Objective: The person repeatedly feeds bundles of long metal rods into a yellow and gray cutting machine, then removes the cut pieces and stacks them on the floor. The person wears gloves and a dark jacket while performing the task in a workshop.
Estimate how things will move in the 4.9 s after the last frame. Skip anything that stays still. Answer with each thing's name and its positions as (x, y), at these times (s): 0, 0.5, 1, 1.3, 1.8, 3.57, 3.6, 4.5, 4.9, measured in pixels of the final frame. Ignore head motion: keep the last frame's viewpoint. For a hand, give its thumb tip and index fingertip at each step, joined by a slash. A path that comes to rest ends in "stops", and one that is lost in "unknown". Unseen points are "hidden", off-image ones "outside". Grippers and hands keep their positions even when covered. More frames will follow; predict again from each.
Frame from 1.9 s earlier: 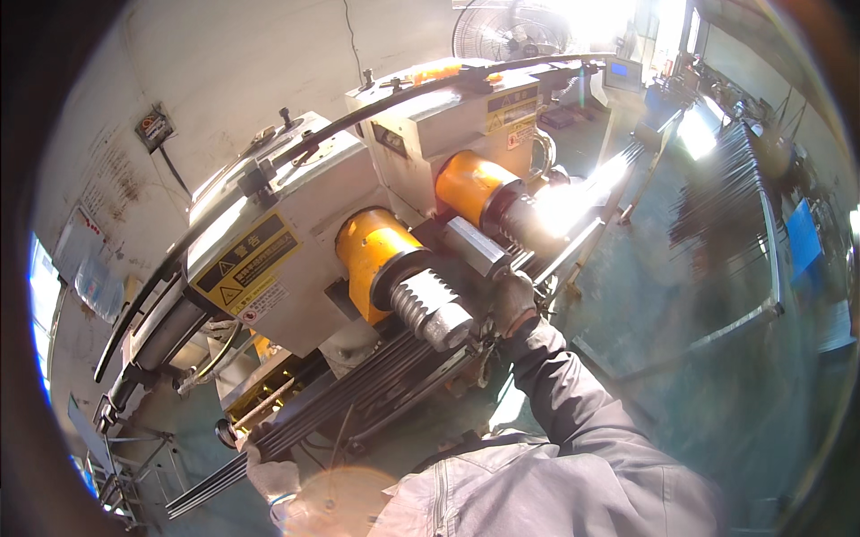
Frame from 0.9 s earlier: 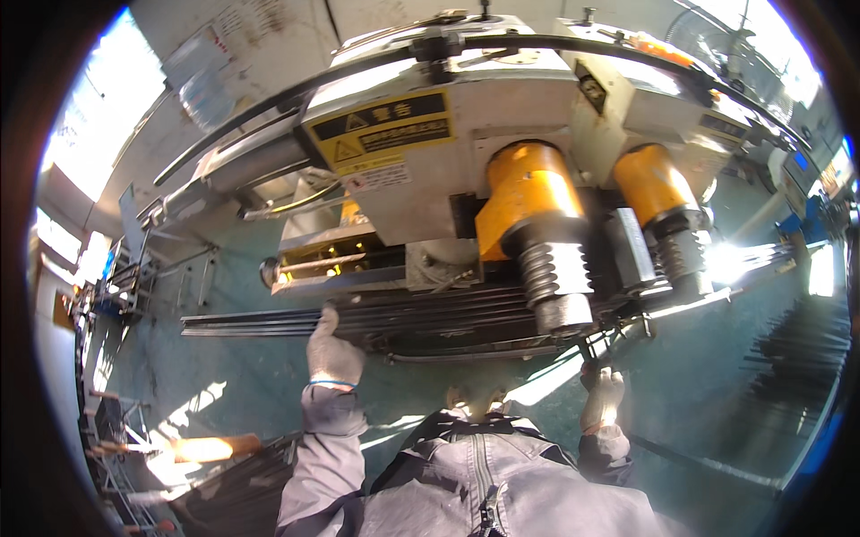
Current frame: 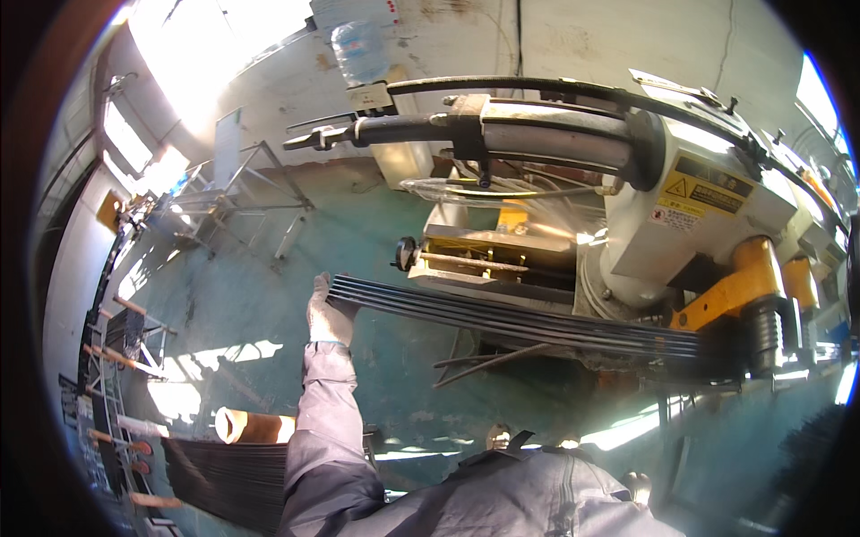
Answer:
bundle of long dark metal rods: (728, 354) (738, 362) (708, 410) (709, 402) (738, 354) (795, 364) stops
left hand: (318, 278)/(333, 273) (310, 279)/(332, 272) (475, 368)/(467, 367) (524, 374)/(519, 370) (529, 354)/(542, 352) (844, 213)/(842, 180) unknown
right hand: (628, 472)/(625, 478) (631, 450)/(627, 458) (674, 448)/(672, 452) (678, 438)/(678, 441) (712, 414)/(706, 417) (779, 336)/(774, 330) (780, 337)/(775, 330) (783, 335)/(778, 328) (775, 333)/(771, 327)

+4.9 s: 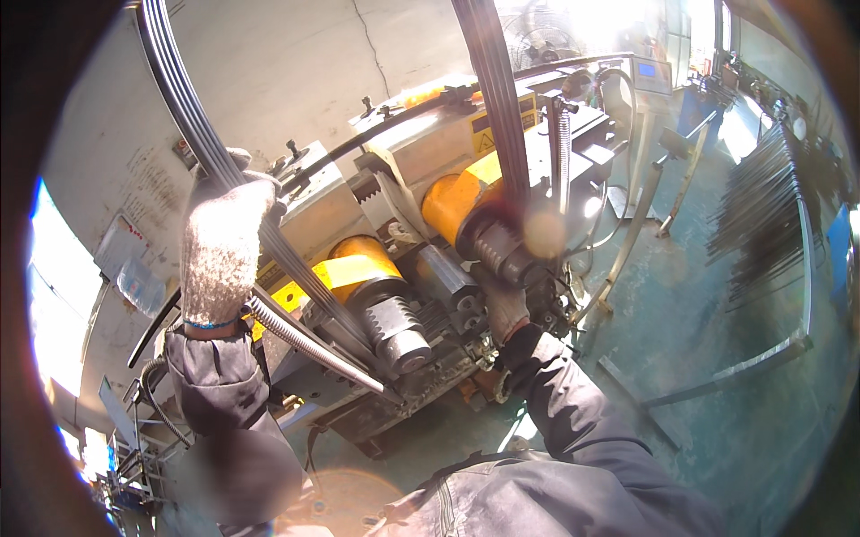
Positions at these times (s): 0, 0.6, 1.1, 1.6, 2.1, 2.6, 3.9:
bundle of long dark metal rods: (468, 306) (464, 310) (464, 315) (464, 316) (477, 325) (713, 436) hidden
left hand: (260, 186)/(250, 164) (242, 203)/(235, 181) (236, 218)/(228, 198) (234, 218)/(221, 200) (190, 267)/(182, 239) (449, 506)/(458, 495) outside
right hand: (474, 277)/(474, 272) (477, 285)/(474, 283) (474, 290)/(472, 287) (472, 291)/(469, 287) (484, 298)/(483, 293) (746, 386)/(749, 373) (670, 446)/(670, 438)

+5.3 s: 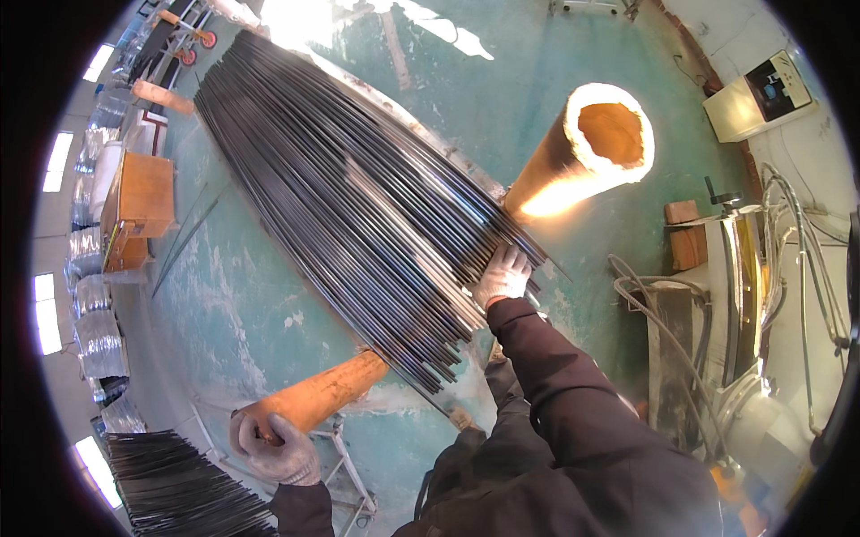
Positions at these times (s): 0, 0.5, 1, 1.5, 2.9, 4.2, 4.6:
bundle of long dark metal rods: hidden (376, 181) (373, 201) (456, 317) outside (699, 528) (701, 528)
left hand: (265, 415)/(249, 418) (267, 418)/(251, 420) (269, 412)/(252, 410) (443, 391)/(443, 380) unknown
right hand: (474, 279)/(506, 241) (478, 289)/(489, 277) (463, 278)/(479, 279) (562, 473)/(577, 469) outside (694, 529)/(693, 529) (699, 528)/(696, 528)

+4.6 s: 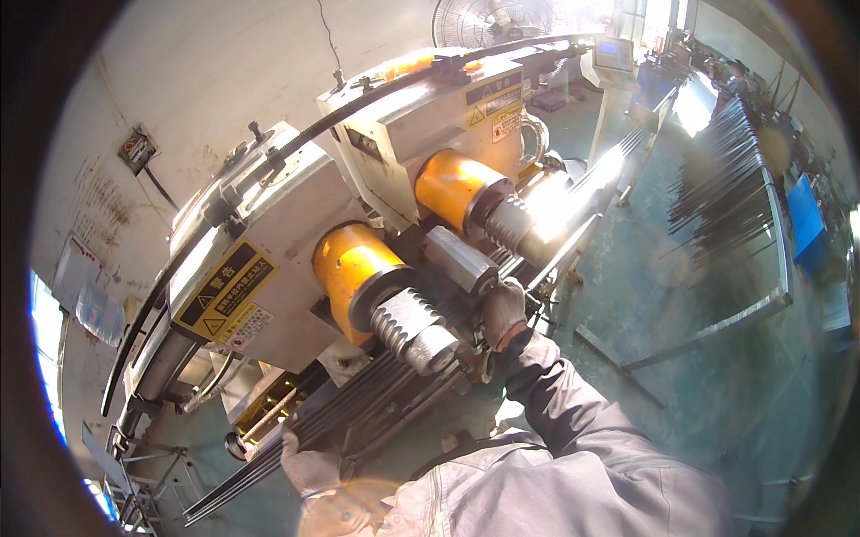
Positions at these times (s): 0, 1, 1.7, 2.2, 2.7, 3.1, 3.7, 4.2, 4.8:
bundle of long dark metal rods: (460, 314) (462, 315) (443, 334) (420, 357) (487, 308) (509, 327) (484, 312) (465, 295) (461, 298)
left hand: (283, 435)/(291, 419) (275, 450)/(278, 432) (222, 497)/(223, 487) (202, 519)/(199, 511) (200, 531)/(201, 517) (293, 508)/(298, 492) (317, 482)/(319, 469) (281, 485)/(270, 478) (197, 488)/(201, 464)
right hand: (473, 293)/(478, 291) (504, 281)/(491, 292) (547, 408)/(546, 420) (542, 440)/(543, 452) (525, 451)/(530, 456) (527, 396)/(529, 398) (519, 386)/(522, 384) (514, 307)/(504, 302) (497, 256)/(482, 265)

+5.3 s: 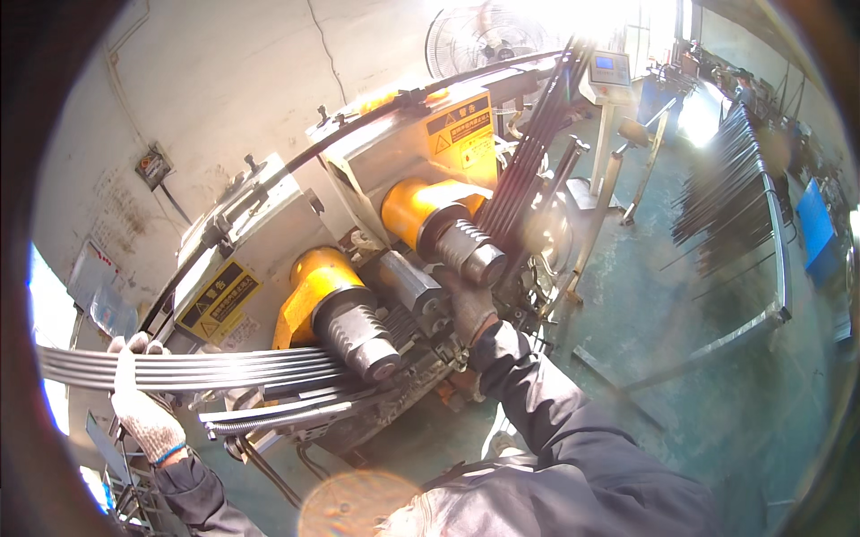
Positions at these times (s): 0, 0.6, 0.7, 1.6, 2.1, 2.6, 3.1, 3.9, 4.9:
bundle of long dark metal rods: (423, 329) (430, 334) (430, 331) (426, 332) (432, 328) (426, 320) (425, 319) (431, 322) (774, 270)
left hand: (122, 351)/(121, 337) (211, 205)/(206, 186) (210, 207)/(203, 186) (201, 207)/(206, 200) (210, 204)/(206, 195) (190, 220)/(187, 206) (188, 231)/(180, 214) (153, 262)/(145, 242) (578, 454)/(575, 446)
right hand: (444, 276)/(435, 272) (441, 281)/(434, 271) (439, 278)/(432, 271) (434, 286)/(431, 264) (432, 286)/(430, 273) (441, 285)/(437, 282) (441, 294)/(435, 287) (436, 299)/(430, 290) (787, 270)/(784, 266)

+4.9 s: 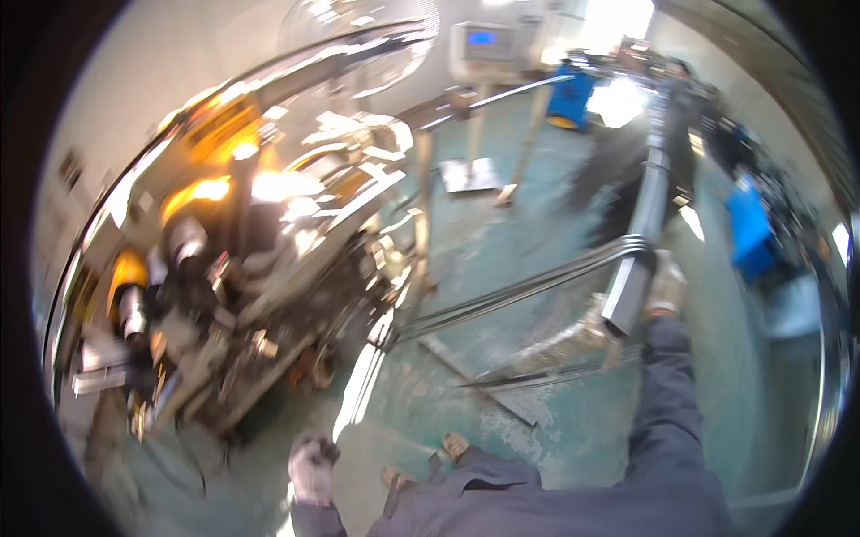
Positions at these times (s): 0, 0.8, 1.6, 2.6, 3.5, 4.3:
bundle of long dark metal rods: hidden hidden hidden outside outside (225, 534)
left hand: (321, 448)/(321, 439) outside unknown
right hand: (663, 263)/(660, 258) (424, 453)/(431, 441) outside outside (272, 528)/(268, 523) (319, 403)/(314, 393)

